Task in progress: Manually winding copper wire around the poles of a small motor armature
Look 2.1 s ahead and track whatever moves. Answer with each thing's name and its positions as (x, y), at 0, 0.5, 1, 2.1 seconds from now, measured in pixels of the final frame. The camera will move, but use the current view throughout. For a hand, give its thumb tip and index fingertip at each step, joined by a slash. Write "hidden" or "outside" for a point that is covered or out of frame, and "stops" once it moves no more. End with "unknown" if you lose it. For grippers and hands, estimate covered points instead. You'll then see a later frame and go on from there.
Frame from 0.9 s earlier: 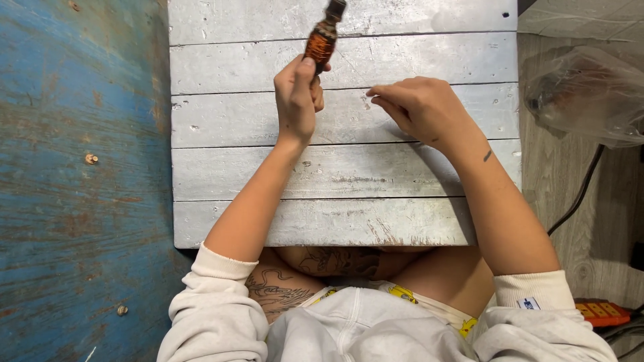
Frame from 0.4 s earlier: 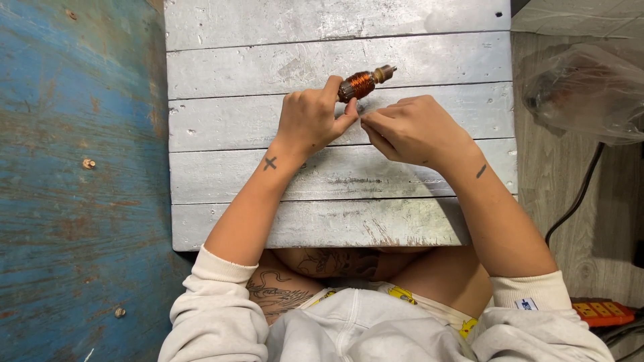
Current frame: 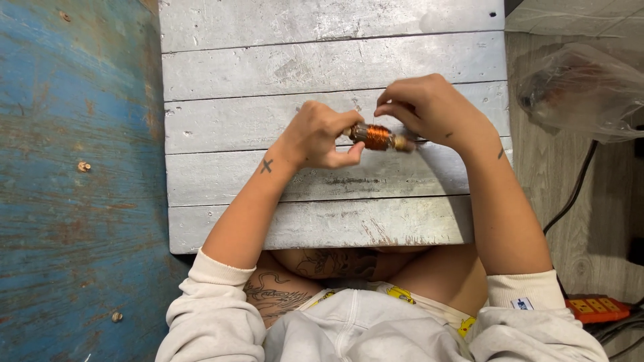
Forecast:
small motor armature with copper windings: (376, 138) (340, 71) (375, 137) (343, 73)
left hand: (361, 144)/(353, 129) (331, 88)/(331, 74) (356, 142)/(352, 137) (333, 87)/(320, 72)
right hand: (379, 106)/(389, 110) (350, 131)/(364, 139) (381, 107)/(391, 101) (363, 109)/(365, 109)

